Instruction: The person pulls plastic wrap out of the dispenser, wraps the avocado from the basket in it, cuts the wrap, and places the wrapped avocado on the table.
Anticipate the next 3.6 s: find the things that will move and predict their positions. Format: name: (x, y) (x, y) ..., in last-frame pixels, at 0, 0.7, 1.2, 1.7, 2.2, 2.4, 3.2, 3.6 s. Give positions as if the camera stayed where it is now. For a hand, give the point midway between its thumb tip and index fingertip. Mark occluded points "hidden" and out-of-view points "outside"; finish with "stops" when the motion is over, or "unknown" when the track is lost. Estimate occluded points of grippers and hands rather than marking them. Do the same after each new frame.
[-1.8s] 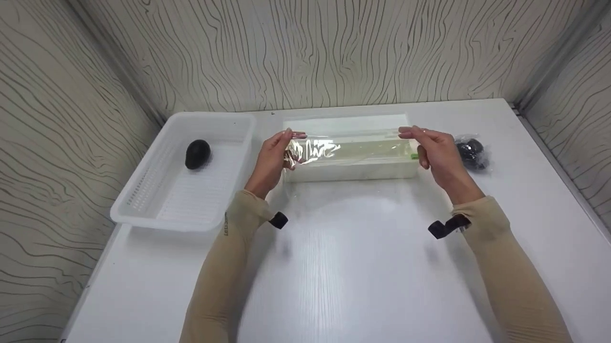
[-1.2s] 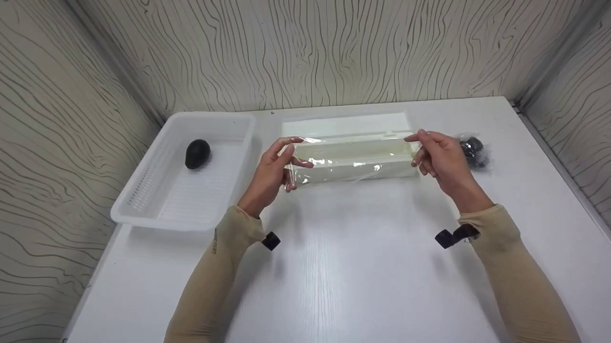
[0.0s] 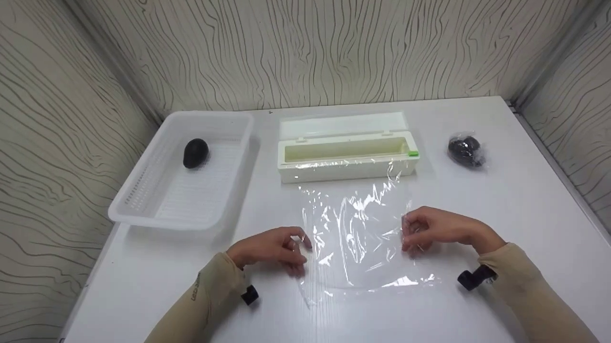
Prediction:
left hand: (315, 263) (299, 248) (296, 176) (295, 168) (292, 159) stops
right hand: (413, 252) (424, 222) (421, 159) (419, 155) (417, 149) stops

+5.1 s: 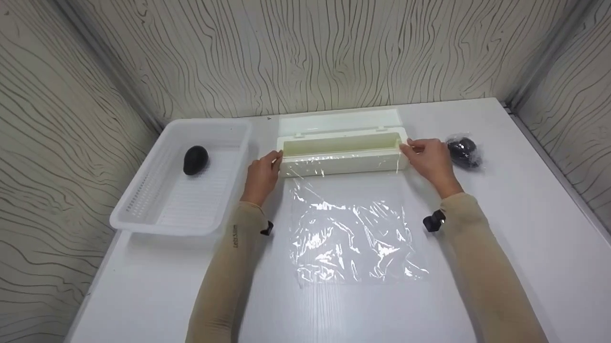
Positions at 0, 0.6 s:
left hand: (290, 167) (287, 155)

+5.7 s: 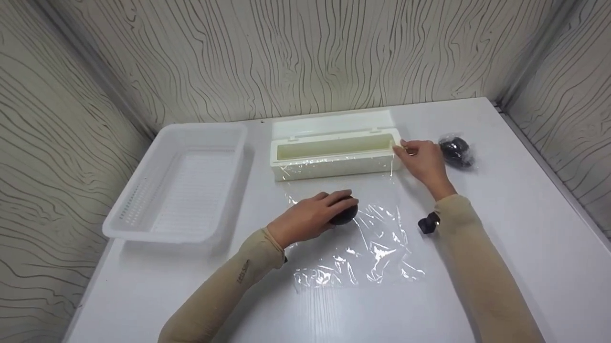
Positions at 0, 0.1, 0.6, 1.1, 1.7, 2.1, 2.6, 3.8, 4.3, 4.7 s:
left hand: (356, 221) (356, 222) (358, 224) (359, 225) (361, 226) (357, 226) (354, 226) (305, 267) (307, 294) (301, 291)
right hand: (405, 153) (405, 153) (405, 154) (405, 153) (405, 153) (405, 153) (405, 153) (413, 165) (419, 269) (425, 284)

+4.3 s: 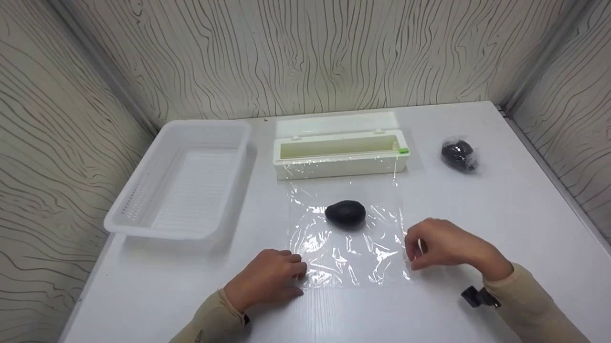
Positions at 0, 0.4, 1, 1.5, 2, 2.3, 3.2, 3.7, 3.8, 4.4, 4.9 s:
clear plastic wrap sheet: (349, 232) (349, 232) (347, 225) (346, 206) (346, 197) stops
left hand: (308, 293) (302, 290) (300, 270) (297, 224) (297, 204) (298, 203) (302, 215) (305, 213) (308, 213) (334, 220) (345, 215)
right hand: (420, 271) (426, 286) (425, 272) (415, 225) (408, 193) (404, 193) (402, 203) (400, 189) (387, 195) (359, 216) (358, 215)

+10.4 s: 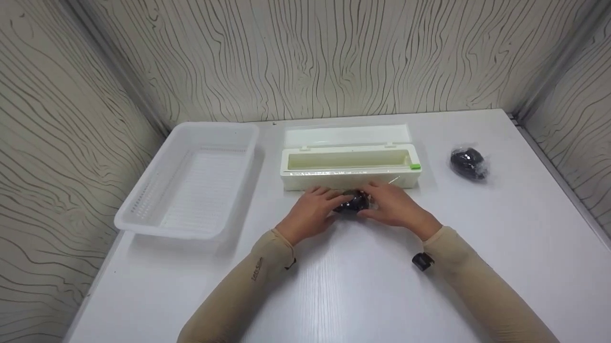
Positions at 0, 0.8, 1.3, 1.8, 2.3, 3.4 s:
left hand: (352, 215) (350, 216) (352, 216) (352, 215) (347, 209) (290, 155)

